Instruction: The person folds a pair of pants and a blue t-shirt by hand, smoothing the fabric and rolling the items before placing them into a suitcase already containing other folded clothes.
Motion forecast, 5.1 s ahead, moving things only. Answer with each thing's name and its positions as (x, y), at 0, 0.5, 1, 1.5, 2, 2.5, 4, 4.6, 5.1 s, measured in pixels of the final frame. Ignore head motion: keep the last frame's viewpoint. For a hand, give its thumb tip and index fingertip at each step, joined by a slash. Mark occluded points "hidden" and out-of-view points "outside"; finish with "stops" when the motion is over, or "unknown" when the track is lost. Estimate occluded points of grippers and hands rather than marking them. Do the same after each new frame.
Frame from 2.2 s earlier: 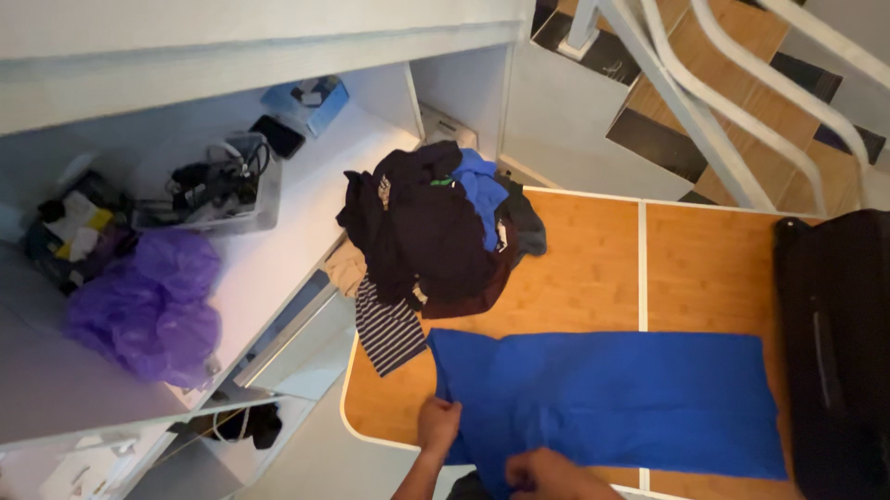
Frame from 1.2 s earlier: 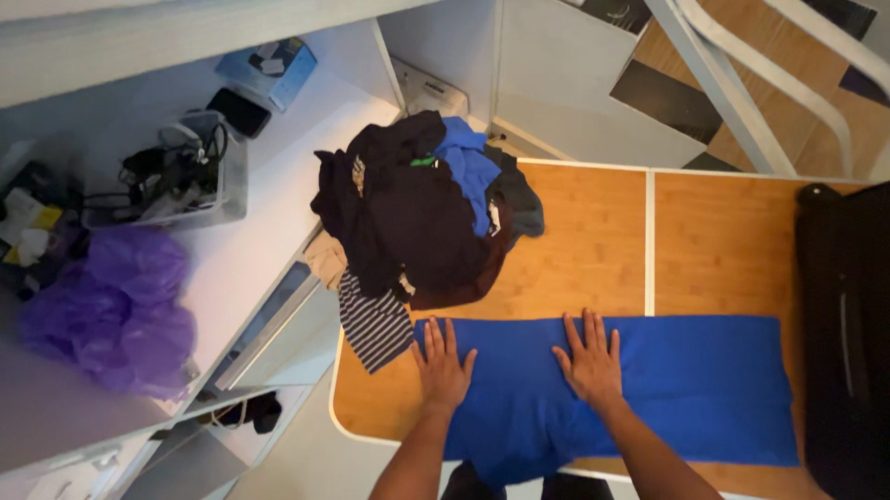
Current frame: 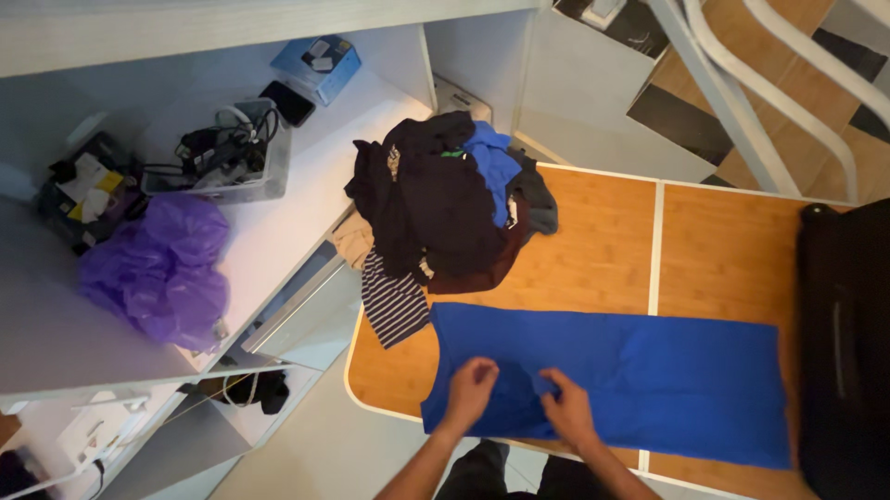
blue t-shirt with white print: (606, 381) (611, 381) (609, 382) (600, 379) (593, 380) (638, 382) (617, 377) (568, 375) (551, 376)
left hand: (496, 368)/(493, 365) (490, 339)/(478, 325) (525, 360)/(513, 335) (523, 372)/(506, 336) (528, 368)/(510, 333) (704, 336)/(699, 319) (689, 320)/(703, 321) (635, 325)/(629, 316) (581, 352)/(573, 326)
right hand: (548, 395)/(544, 376) (583, 329)/(583, 333) (545, 354)/(549, 330) (537, 357)/(547, 324) (632, 354)/(652, 335) (754, 419)/(778, 420) (711, 439)/(732, 427) (640, 423)/(658, 398) (590, 435)/(597, 401)

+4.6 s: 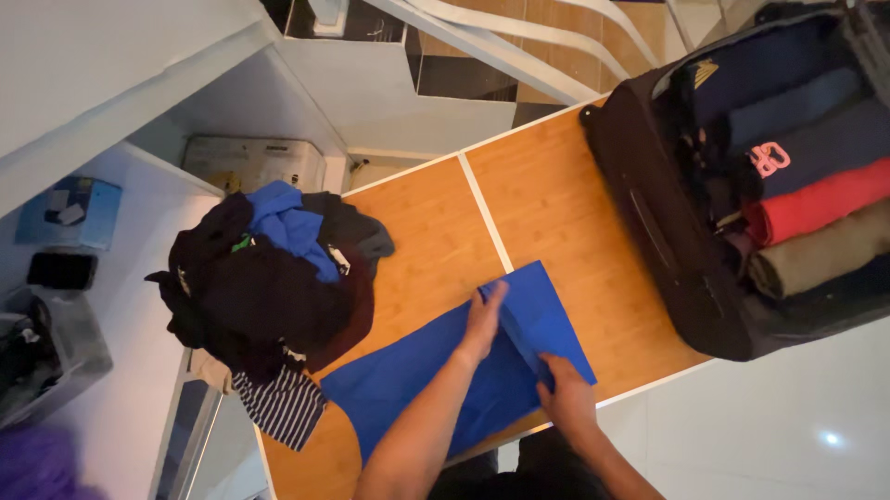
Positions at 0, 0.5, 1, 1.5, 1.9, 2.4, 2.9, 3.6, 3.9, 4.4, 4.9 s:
blue t-shirt with white print: (466, 375) (458, 381) (445, 381) (452, 379) (489, 349) (469, 360) (463, 369) (455, 374) (446, 383) (445, 380) (462, 350)
left hand: (501, 295)/(496, 287) (476, 340)/(459, 320) (494, 357)/(476, 341) (514, 347)/(492, 337) (549, 295)/(539, 295) (476, 333)/(486, 327) (445, 366)/(457, 353) (417, 376)/(409, 367) (404, 390)/(376, 383) (441, 376)/(405, 363) (457, 339)/(428, 307)
right hand: (540, 384)/(542, 353) (509, 417)/(501, 383) (537, 360)/(553, 341) (539, 337)/(545, 332) (568, 305)/(575, 296) (503, 394)/(497, 358) (485, 433)/(472, 414) (456, 469)/(439, 453) (449, 418)/(442, 409) (424, 375)/(411, 344) (463, 319)/(464, 286)

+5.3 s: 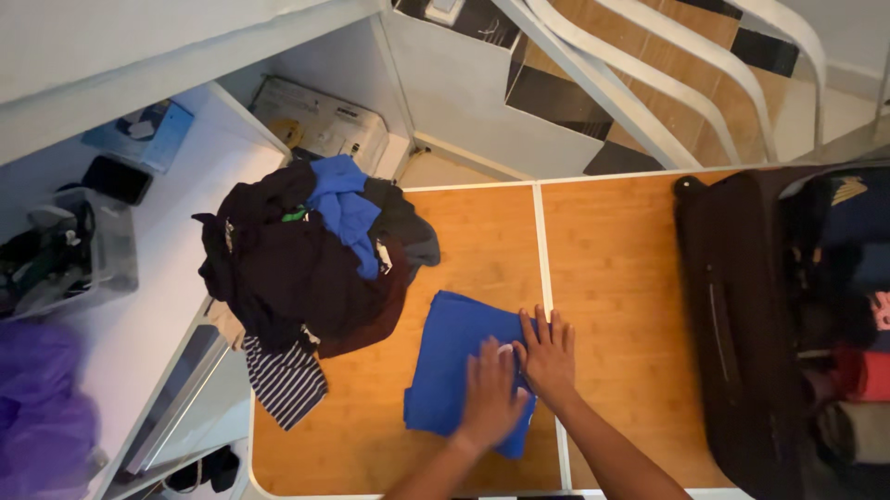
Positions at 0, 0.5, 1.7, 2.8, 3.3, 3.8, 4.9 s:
blue t-shirt with white print: (473, 372) (478, 369) (478, 390) (464, 363) (458, 358) (457, 357) (451, 339)
left hand: (525, 393)/(504, 349) (523, 456)/(522, 412) (482, 459)/(481, 433) (445, 391)/(443, 393) (433, 382)/(406, 369) (444, 412)/(444, 371) (414, 343)/(399, 356)
right hand: (515, 343)/(524, 310) (525, 349)/(524, 314) (515, 443)/(508, 428) (514, 364)/(511, 354) (504, 344)/(515, 335) (508, 376)/(495, 353) (491, 315)/(510, 316)

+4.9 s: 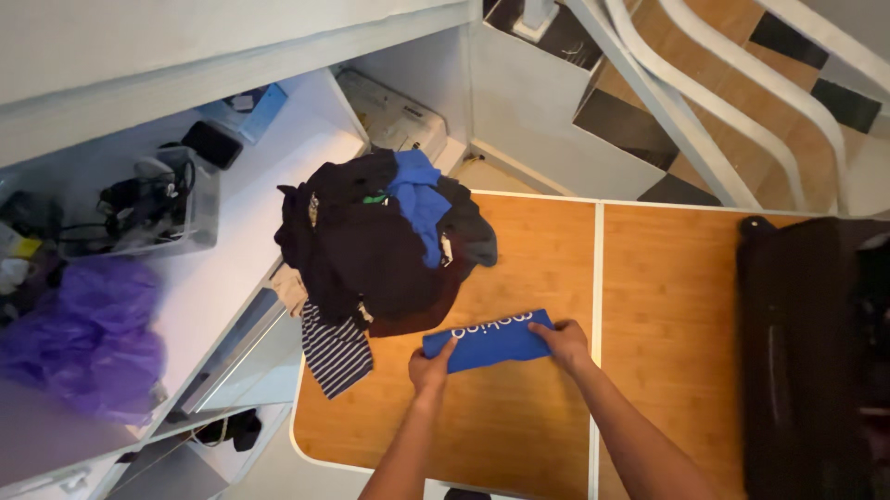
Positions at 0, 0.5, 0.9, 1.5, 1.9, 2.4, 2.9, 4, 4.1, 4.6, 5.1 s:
blue t-shirt with white print: (489, 342) (536, 359) (621, 382) (612, 406) (605, 436) (666, 441) (746, 465) outside outside outside outside
left hand: (453, 340)/(436, 350) (492, 362)/(485, 352) (547, 371)/(555, 371) (537, 411)/(543, 404) (528, 458)/(535, 444) (607, 493)/(609, 475) outside outside/(880, 482) outside/(887, 486) outside/(839, 488) outside
right hand: (532, 324)/(549, 328) (596, 342)/(589, 334) (699, 369)/(688, 357) (688, 380)/(672, 365) (667, 395)/(649, 378) (713, 376)/(694, 367) (791, 397)/(763, 380) outside outside outside outside

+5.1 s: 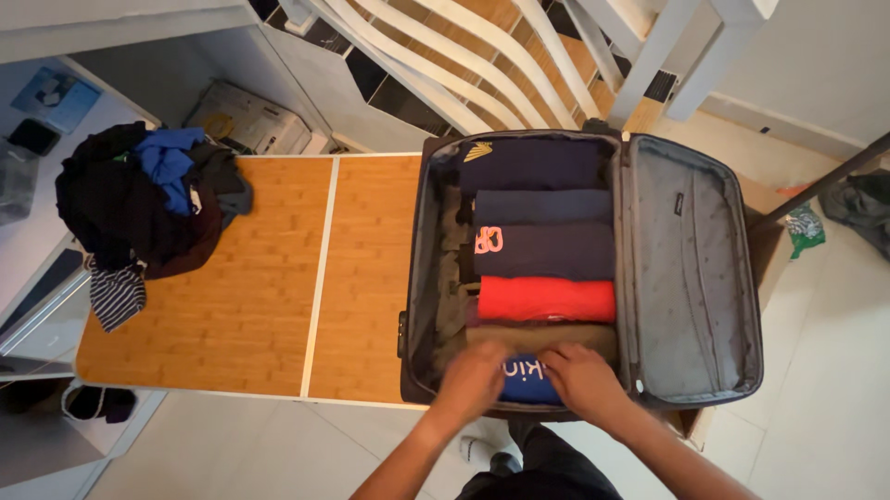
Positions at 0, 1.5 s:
blue t-shirt with white print: (528, 379) (547, 384)
left hand: (501, 371)/(502, 342) (535, 377)/(535, 372)
right hand: (546, 373)/(542, 361) (543, 326)/(547, 311)

